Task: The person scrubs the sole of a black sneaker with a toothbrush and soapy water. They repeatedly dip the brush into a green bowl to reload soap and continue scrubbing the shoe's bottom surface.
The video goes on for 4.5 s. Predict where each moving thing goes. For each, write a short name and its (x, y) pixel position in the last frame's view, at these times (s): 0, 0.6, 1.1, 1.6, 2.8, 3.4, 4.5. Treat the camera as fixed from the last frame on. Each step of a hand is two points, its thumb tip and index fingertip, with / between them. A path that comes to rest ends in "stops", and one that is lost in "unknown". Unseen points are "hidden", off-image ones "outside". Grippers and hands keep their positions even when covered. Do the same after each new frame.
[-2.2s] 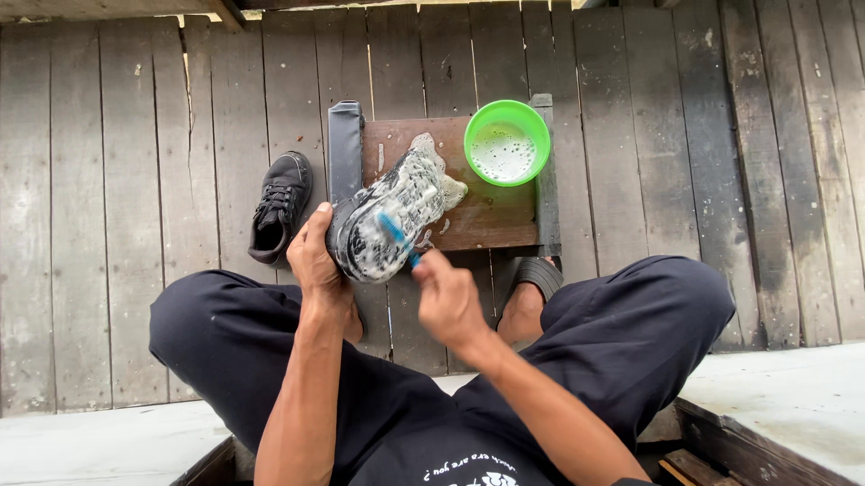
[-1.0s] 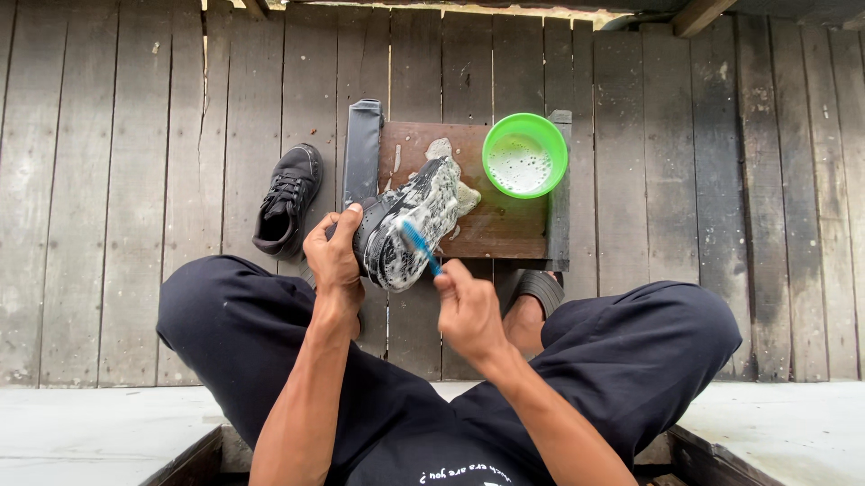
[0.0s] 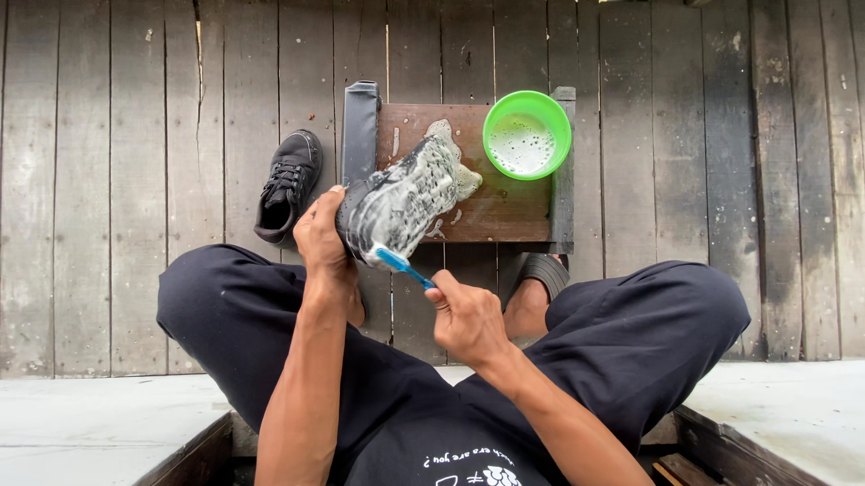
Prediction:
black sneaker with soapy sole: (397, 203) (392, 201) (394, 203) (386, 201) (394, 198) (413, 215) (423, 221)
blue toothbrush: (409, 271) (434, 233) (423, 222) (453, 203) (470, 201) (468, 199) (514, 244)
left hand: (344, 184)/(352, 204) (334, 194)/(340, 202) (342, 196)/(350, 199) (331, 203)/(350, 196) (351, 198)/(362, 199) (374, 185)/(377, 203) (397, 258)/(369, 254)
right hand: (431, 288)/(436, 299) (447, 256)/(444, 270) (434, 245)/(429, 263) (459, 228)/(448, 239) (476, 222)/(463, 240) (474, 223)/(462, 243) (517, 262)/(505, 283)

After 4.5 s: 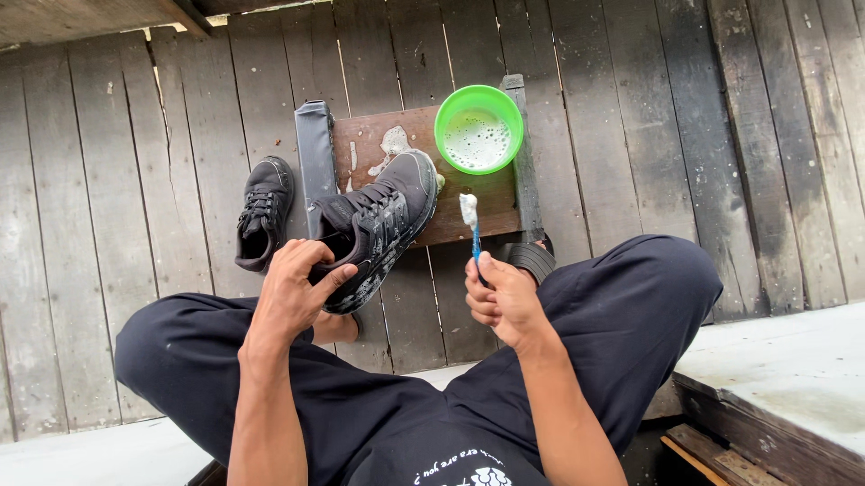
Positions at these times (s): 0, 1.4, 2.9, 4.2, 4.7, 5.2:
black sneaker with soapy sole: (377, 227) (390, 197) (395, 197) (390, 213) stops
blue toothbrush: (474, 235) (521, 141) (493, 146) (495, 137) (511, 144) (501, 166)
left hand: (356, 268)/(329, 268) (392, 267)/(379, 258) (408, 255)/(392, 248) (427, 117)/(427, 118) (445, 118)/(445, 116) (447, 119)/(447, 115)
right hand: (481, 253)/(472, 275) (533, 174)/(519, 176) (509, 162)/(512, 157) (509, 152)/(512, 152) (533, 158)/(535, 157) (523, 164)/(524, 175)

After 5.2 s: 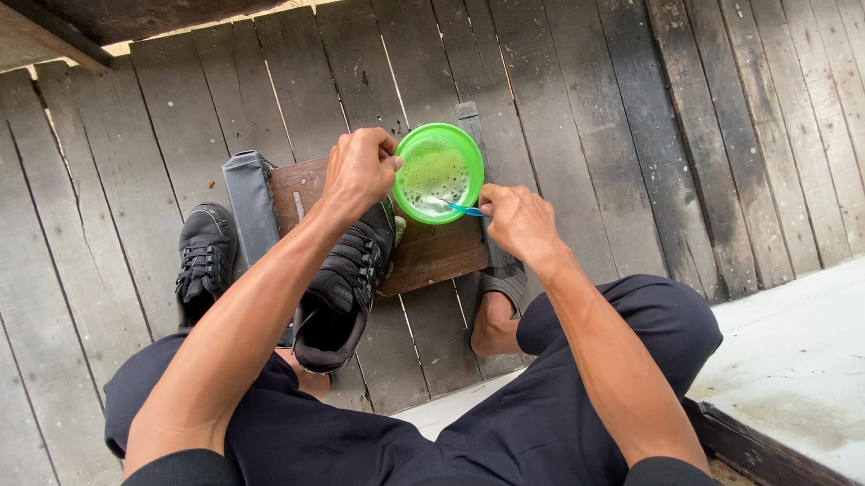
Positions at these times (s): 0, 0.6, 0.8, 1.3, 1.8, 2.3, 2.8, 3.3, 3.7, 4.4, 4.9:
blue toothbrush: (462, 208) (473, 189) (468, 194) (467, 188) (456, 189) (465, 181) (479, 195) (470, 198) (466, 187) (462, 176) (458, 182)
left hand: (398, 164)/(397, 159) (394, 167)/(393, 161) (394, 167)/(393, 162) (394, 168)/(391, 163) (389, 172)/(386, 168) (392, 167)/(389, 162) (394, 166)/(390, 162) (393, 167)/(389, 163) (389, 170)/(385, 167) (365, 156)/(359, 145) (300, 334)/(289, 305)
right hand: (485, 205)/(487, 215) (491, 195)/(497, 201) (486, 201)/(494, 205) (491, 201)/(500, 203) (480, 203)/(487, 205) (490, 196)/(494, 199) (502, 205)/(504, 209) (493, 210)/(498, 215) (492, 204)/(496, 207) (489, 196)/(493, 199) (486, 205)/(490, 208)

